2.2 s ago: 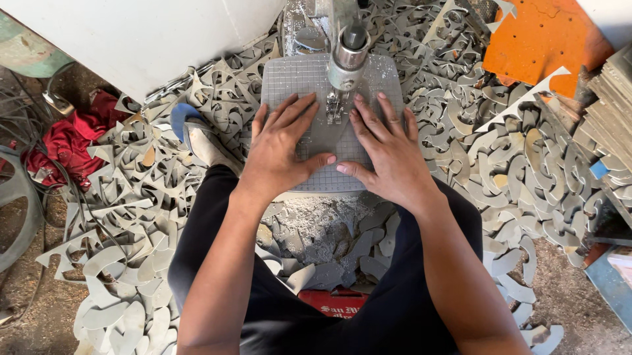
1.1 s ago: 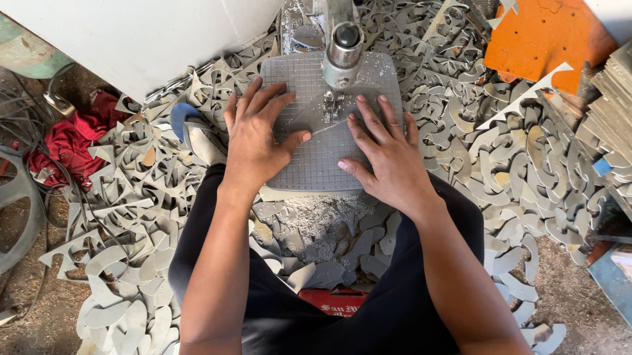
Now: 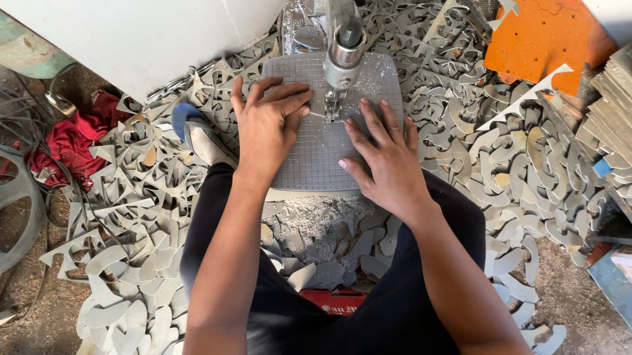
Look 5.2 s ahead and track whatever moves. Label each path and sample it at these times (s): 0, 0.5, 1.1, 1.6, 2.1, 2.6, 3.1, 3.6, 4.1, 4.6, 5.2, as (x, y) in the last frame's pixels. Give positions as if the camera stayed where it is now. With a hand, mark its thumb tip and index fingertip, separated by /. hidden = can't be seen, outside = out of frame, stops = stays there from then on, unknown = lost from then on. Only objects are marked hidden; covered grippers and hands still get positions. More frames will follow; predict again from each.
gray curved sheet piece: (314, 102) (311, 80) (297, 147) hidden hidden hidden hidden hidden hidden hidden hidden
gray curved sheet piece: hidden hidden hidden hidden hidden hidden (334, 176) (354, 178) (343, 157) (343, 147) (344, 143)
left hand: (307, 109)/(312, 93) (305, 92)/(305, 81) (335, 213)/(332, 205) (321, 235)/(328, 220) (319, 274)/(322, 263) (335, 260)/(337, 247) (320, 187)/(315, 184) (364, 203)/(361, 194) (330, 178)/(323, 156) (337, 168)/(320, 135) (339, 160)/(318, 128)
right hand: (343, 162)/(350, 125) (351, 163)/(352, 137) (345, 203)/(336, 171) (476, 165)/(496, 152) (373, 231)/(386, 221) (376, 218)/(384, 208) (390, 179)/(388, 141) (371, 194)/(372, 163) (361, 171)/(357, 144) (362, 173)/(363, 141) (359, 168)/(365, 135)

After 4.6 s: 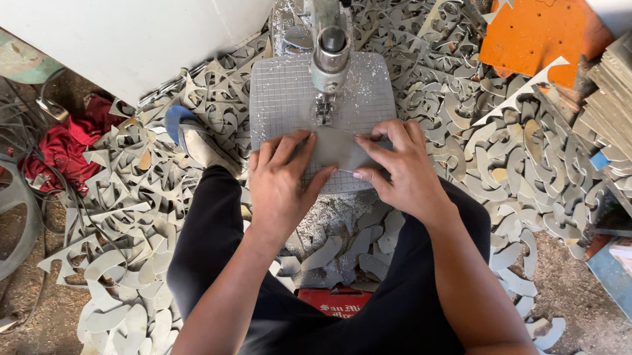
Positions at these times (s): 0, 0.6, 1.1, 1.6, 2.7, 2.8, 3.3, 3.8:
gray curved sheet piece: (336, 149) (337, 145) (337, 143) (336, 142) (337, 141) (336, 141) (337, 138) (336, 136)
left hand: (330, 170)/(311, 138) (332, 163)/(310, 131) (330, 159)/(311, 128) (337, 158)/(308, 121) (332, 151)/(308, 105) (332, 150)/(308, 104) (330, 146)/(309, 98) (327, 141)/(310, 95)
right hand: (356, 175)/(356, 142) (353, 169)/(358, 136) (352, 167)/(359, 135) (346, 165)/(359, 137) (353, 172)/(371, 147) (355, 172)/(373, 150) (352, 166)/(372, 147) (346, 166)/(368, 149)

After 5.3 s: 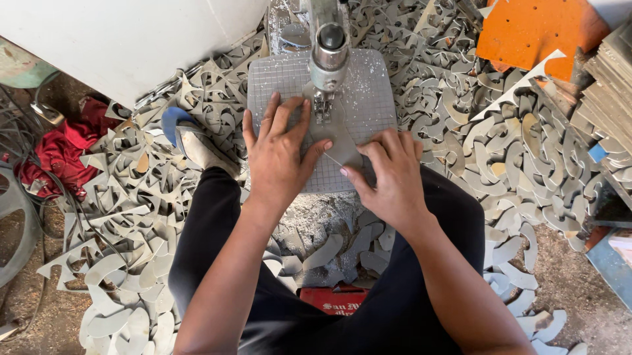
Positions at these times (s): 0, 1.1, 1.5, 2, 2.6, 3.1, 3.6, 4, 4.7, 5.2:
gray curved sheet piece: (333, 133) (329, 131) (324, 131) (321, 132) (319, 127) (315, 117) (312, 113) (311, 109) (305, 101) (304, 84)
left hand: (330, 146)/(308, 105) (319, 139)/(304, 87) (317, 131)/(298, 96) (337, 166)/(304, 110) (324, 158)/(305, 101) (310, 145)/(301, 101) (306, 136)/(301, 101) (303, 128)/(298, 100) (301, 117)/(294, 92) (304, 101)/(305, 83)
right hand: (346, 173)/(362, 153) (325, 176)/(348, 117) (316, 176)/(344, 119) (329, 183)/(342, 118) (331, 169)/(341, 118) (332, 166)/(340, 121) (333, 165)/(340, 122) (333, 164)/(339, 122) (333, 162)/(345, 115) (330, 150)/(346, 107)

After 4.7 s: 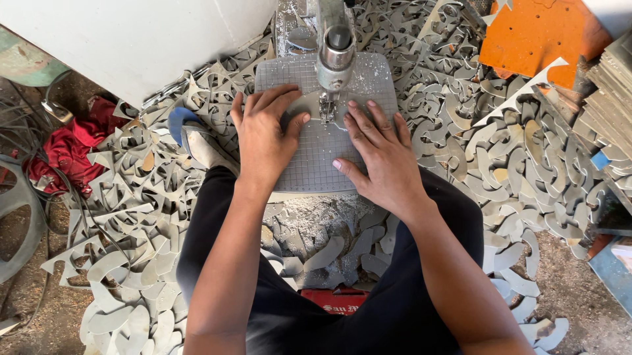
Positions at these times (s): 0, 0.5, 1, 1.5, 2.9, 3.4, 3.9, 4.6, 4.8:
gray curved sheet piece: (310, 103) (309, 86) (282, 94) (305, 146) hidden hidden hidden hidden hidden
gray curved sheet piece with angled end: hidden hidden hidden hidden (334, 245) (337, 148) stops
left hand: (306, 118)/(300, 94) (309, 102)/(310, 85) (307, 148)/(293, 140) (323, 182)/(325, 178) (335, 254)/(339, 248) (318, 149)/(306, 153) (304, 167)/(304, 152) (333, 166)/(315, 137) (334, 164)/(316, 135)
right hand: (336, 163)/(349, 117) (334, 151)/(350, 109) (407, 109)/(452, 84) (344, 198)/(339, 180) (347, 183)/(348, 180) (394, 168)/(385, 150) (385, 154)/(386, 160) (365, 176)/(363, 152) (363, 171)/(361, 150)

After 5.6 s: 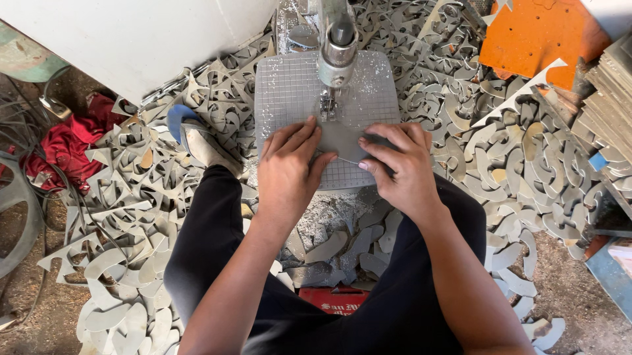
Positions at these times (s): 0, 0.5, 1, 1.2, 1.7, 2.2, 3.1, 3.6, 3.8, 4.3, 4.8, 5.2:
left hand: (334, 157)/(317, 129) (331, 154)/(317, 125) (328, 152)/(317, 122) (326, 151)/(317, 121) (335, 148)/(315, 113) (342, 145)/(308, 103) (338, 142)/(313, 95) (333, 137)/(315, 90) (331, 134)/(316, 87) (334, 145)/(312, 100) (331, 141)/(315, 94) (331, 137)/(316, 93)
right hand: (360, 165)/(361, 146) (359, 163)/(360, 145) (353, 162)/(357, 149) (352, 162)/(355, 149) (347, 159)/(354, 145) (346, 160)/(359, 136) (349, 162)/(370, 147) (344, 160)/(365, 148) (343, 159)/(363, 149) (341, 162)/(360, 146) (342, 168)/(359, 153) (345, 175)/(351, 144)

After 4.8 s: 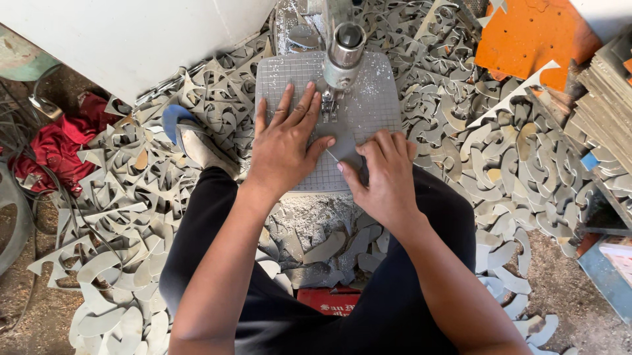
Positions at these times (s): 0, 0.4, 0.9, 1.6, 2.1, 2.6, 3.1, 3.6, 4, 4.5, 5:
gray curved sheet piece with angled end: (338, 135) (336, 134) (335, 136) (328, 133) (324, 132) (320, 127) (317, 120) (316, 116) (315, 112) (313, 108) (311, 100)
left hand: (331, 142)/(316, 95) (331, 138)/(316, 93) (328, 134)/(321, 86) (331, 153)/(315, 106) (330, 162)/(315, 106) (320, 155)/(306, 100) (309, 147)/(302, 102) (304, 139)/(301, 113) (301, 133)/(298, 108) (300, 126)/(295, 104) (300, 116)/(297, 90)
right hand: (342, 168)/(359, 154) (346, 176)/(352, 144) (332, 180)/(350, 133) (323, 178)/(348, 122) (332, 172)/(350, 118) (333, 165)/(350, 118) (334, 164)/(349, 120) (336, 161)/(349, 122) (336, 161)/(347, 124) stops

